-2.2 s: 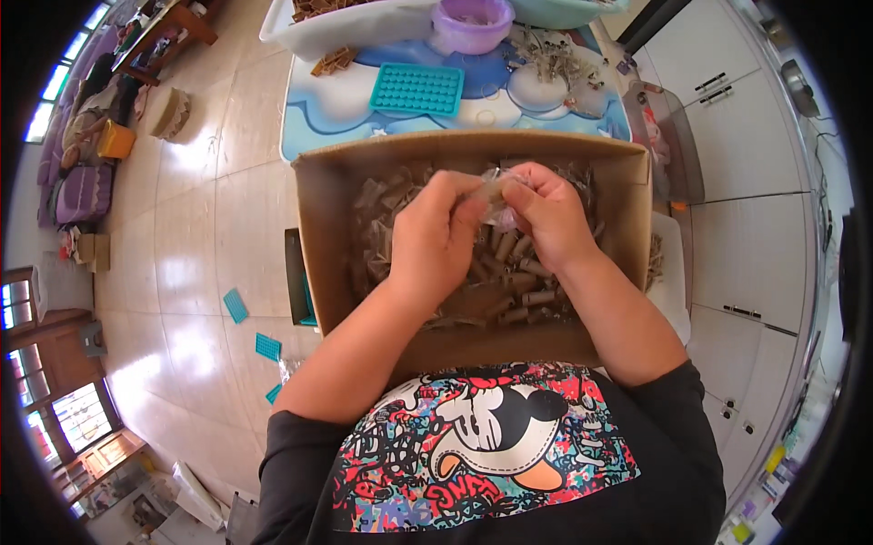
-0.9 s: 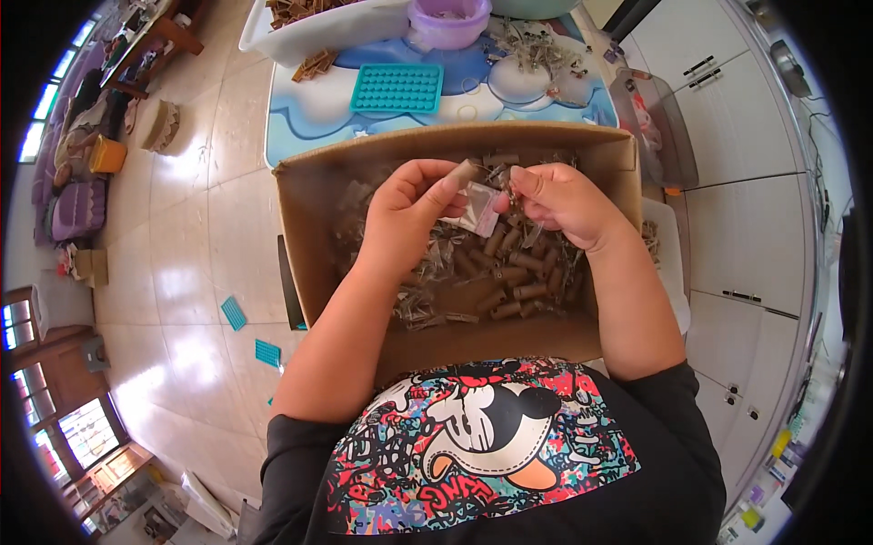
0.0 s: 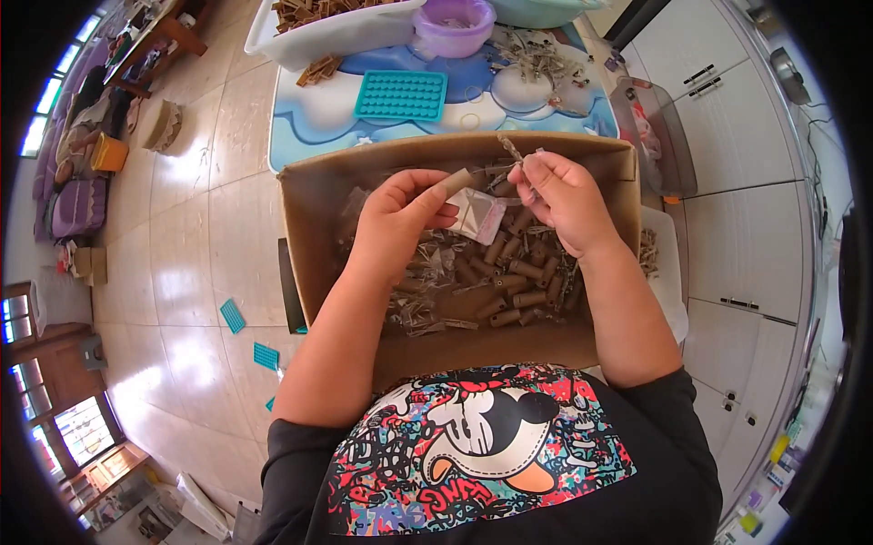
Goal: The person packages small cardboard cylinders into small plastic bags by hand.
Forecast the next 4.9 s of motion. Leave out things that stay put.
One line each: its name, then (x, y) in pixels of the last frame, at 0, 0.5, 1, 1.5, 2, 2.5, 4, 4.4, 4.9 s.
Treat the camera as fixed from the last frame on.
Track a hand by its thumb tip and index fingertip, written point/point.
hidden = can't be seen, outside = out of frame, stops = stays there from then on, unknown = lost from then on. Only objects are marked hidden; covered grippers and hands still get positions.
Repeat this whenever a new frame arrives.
brown cardboard cylinder: (452, 184) (455, 183) (491, 173) (470, 185) (492, 163) (480, 184) (465, 214) (467, 218) (458, 225)
small packet of metal pins: (513, 151) (495, 183) (491, 188) (484, 181) (476, 174) (479, 201) hidden hidden hidden
small clear plastic bag: hidden hidden hidden hidden (430, 186) (448, 198) (468, 219) (474, 228) (464, 230)
left hand: (444, 187)/(450, 178) (440, 187)/(444, 177) (440, 180)/(429, 175) (430, 194)/(423, 194) (411, 175)/(406, 182) (447, 210)/(446, 202) (464, 221)/(473, 218) (469, 229)/(478, 228) (466, 208)/(472, 191)
right hand: (529, 159)/(516, 177) (515, 186)/(519, 180) (506, 180)/(502, 165) (480, 190)/(475, 189) (506, 177)/(510, 158) (504, 193)/(494, 169) (499, 191)/(494, 186) (496, 201)/(495, 197) (483, 210)/(482, 207)

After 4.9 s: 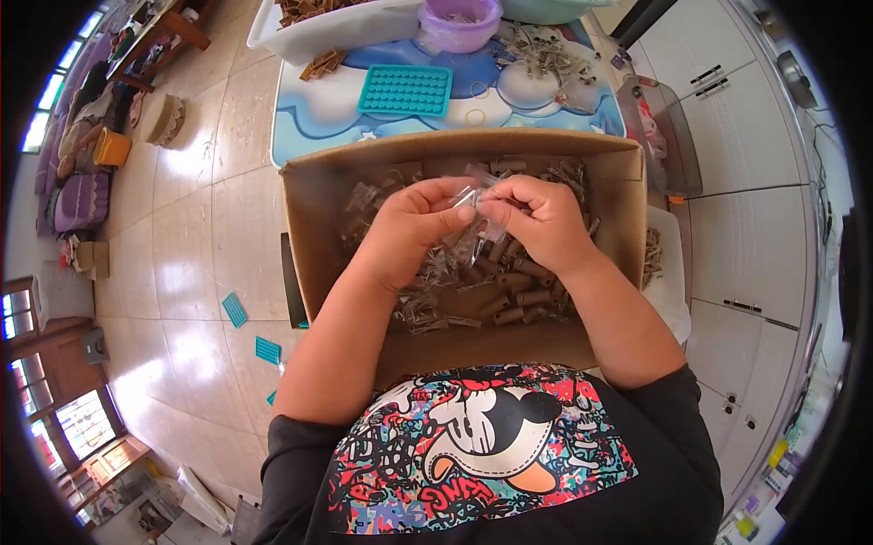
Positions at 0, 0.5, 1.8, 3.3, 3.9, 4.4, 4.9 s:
small clear plastic bag: (468, 228) (465, 218) (474, 209) (471, 215) hidden hidden hidden
left hand: (469, 206)/(476, 188) (459, 192)/(470, 185) (451, 191)/(457, 182) (442, 197)/(455, 188) (460, 207)/(467, 196) (504, 290)/(503, 271) (493, 254)/(494, 234)
right hand: (487, 208)/(486, 204) (486, 207)/(485, 204) (500, 181)/(497, 183) (494, 181)/(492, 191) (684, 112)/(676, 108) (654, 120)/(647, 119) (661, 90)/(668, 66)

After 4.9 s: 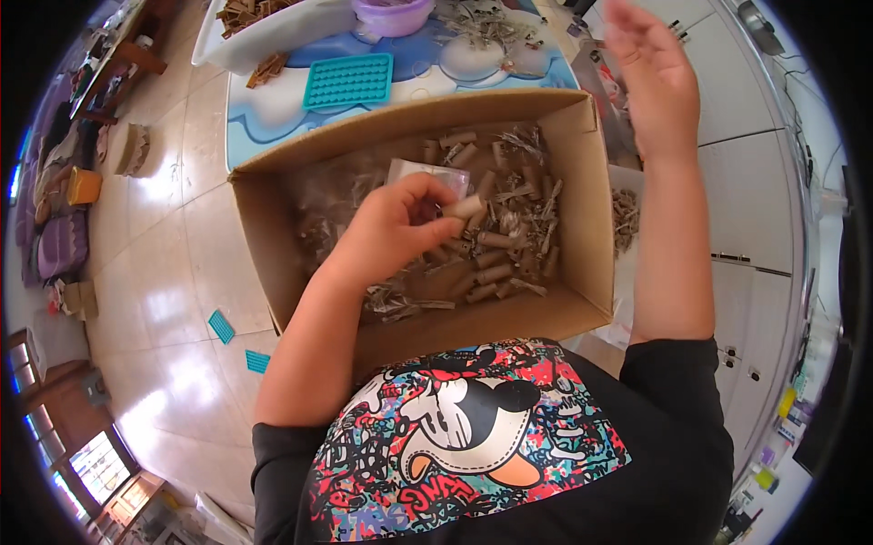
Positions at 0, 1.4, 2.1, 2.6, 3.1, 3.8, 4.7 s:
brown cardboard cylinder: (462, 208) (436, 187) (439, 146) (471, 114) (452, 122) (445, 127) (425, 167)
small packet of metal pins: hidden (454, 139) (440, 166) (461, 139) (444, 137) (435, 151) (423, 186)
small clear plastic bag: hidden hidden hidden hidden hidden (380, 177) (409, 197)
left hand: (451, 229)/(449, 209) (416, 179)/(428, 183) (407, 160)/(419, 164) (173, 196)/(164, 180) (400, 177)/(369, 173) (363, 168)/(358, 178) (395, 188)/(394, 180)
right hand: (602, 35)/(607, 11) (483, 133)/(487, 124) (452, 164)/(449, 139) (491, 122)/(485, 110) (476, 127)/(470, 121) (460, 143)/(459, 119) (445, 176)/(437, 154)

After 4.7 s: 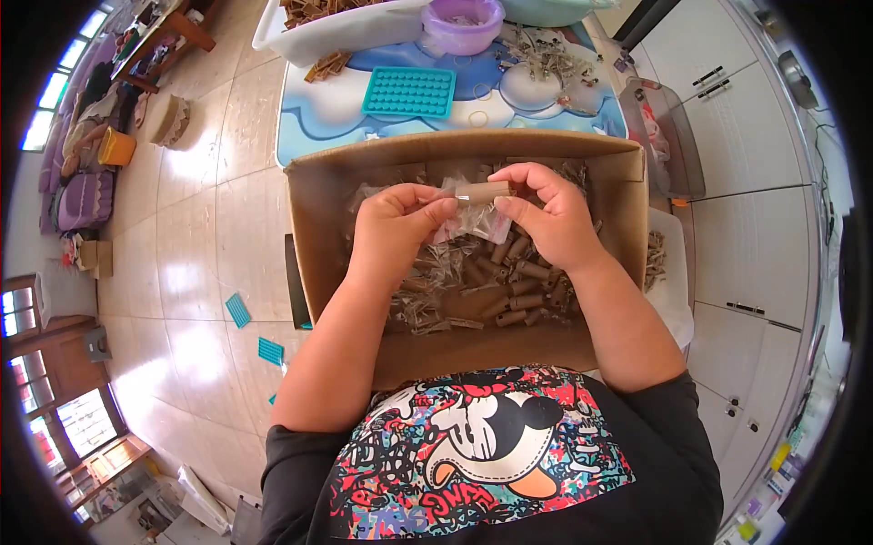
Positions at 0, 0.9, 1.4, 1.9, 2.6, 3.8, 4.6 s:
brown cardboard cylinder: (482, 192) (462, 234) (455, 238) (457, 225) (479, 242) (470, 228) hidden
small clear plastic bag: (461, 218) (463, 254) (462, 245) (460, 225) (479, 239) (470, 221) hidden
left hand: (450, 207)/(447, 199) (470, 218)/(473, 213) (461, 213)/(471, 214) (458, 196)/(467, 194) (481, 212)/(487, 199) (438, 198)/(445, 194) (374, 235)/(383, 233)
right hand: (500, 204)/(494, 181) (487, 231)/(484, 211) (479, 221)/(483, 212) (487, 213)/(489, 200) (487, 196)/(496, 191) (500, 190)/(490, 195) (514, 170)/(510, 174)

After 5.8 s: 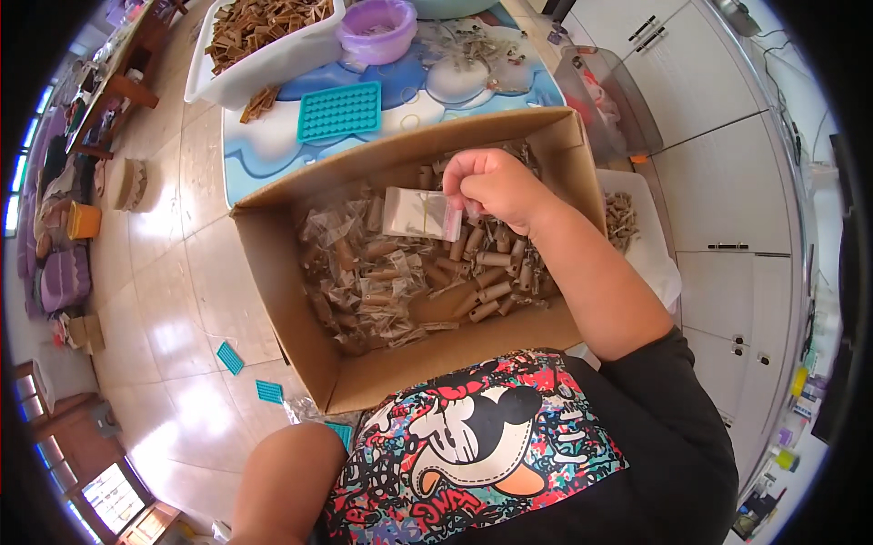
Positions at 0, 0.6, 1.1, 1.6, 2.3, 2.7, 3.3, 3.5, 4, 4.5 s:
small packet of metal pins: hidden hidden (439, 236) (415, 199) (430, 167) (421, 175) (444, 178) (425, 204) (424, 191) (423, 178)
brown cardboard cylinder: hidden hidden hidden hidden hidden (427, 213) (423, 200) (430, 183) (430, 181) (440, 160)
right hand: (461, 190)/(453, 194) (459, 273)/(455, 271) (446, 238)/(450, 238) (443, 188)/(442, 190) (464, 156)/(463, 160) (462, 167)/(447, 162) (441, 201)/(433, 190) (444, 192)/(436, 169) (438, 184)/(432, 179) (451, 170)/(448, 148)

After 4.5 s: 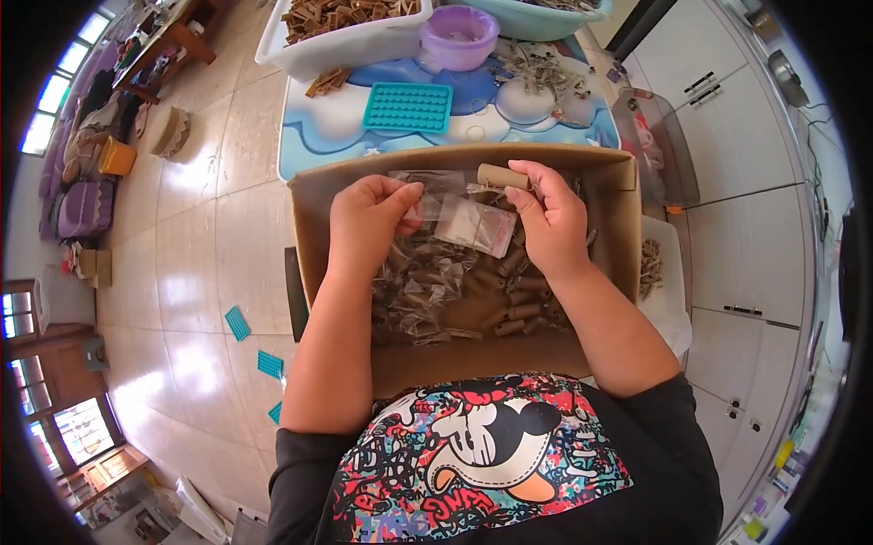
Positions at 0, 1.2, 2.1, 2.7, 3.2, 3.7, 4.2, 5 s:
brown cardboard cylinder: (503, 177) (460, 229) (467, 232) hidden hidden (467, 227) (481, 234) (464, 243)
small clear plastic bag: (430, 193) (468, 231) (468, 235) (474, 244) (484, 235) (471, 220) (480, 229) (469, 233)
thin peel-off plastic strip: hidden hidden (498, 182) (530, 167) (485, 186) hidden hidden hidden
left hand: (416, 185)/(412, 195) (459, 210)/(471, 203) (466, 214)/(474, 200) (480, 228)/(486, 218) (480, 224)/(487, 208) (457, 208)/(465, 198) (458, 210)/(466, 200) (434, 214)/(435, 194)
right hand: (511, 188)/(513, 167) (494, 212)/(483, 205) (501, 206)/(503, 193) (538, 170)/(535, 175) (489, 213)/(501, 202) (575, 154)/(564, 149) (502, 204)/(498, 205) (500, 202)/(493, 205)

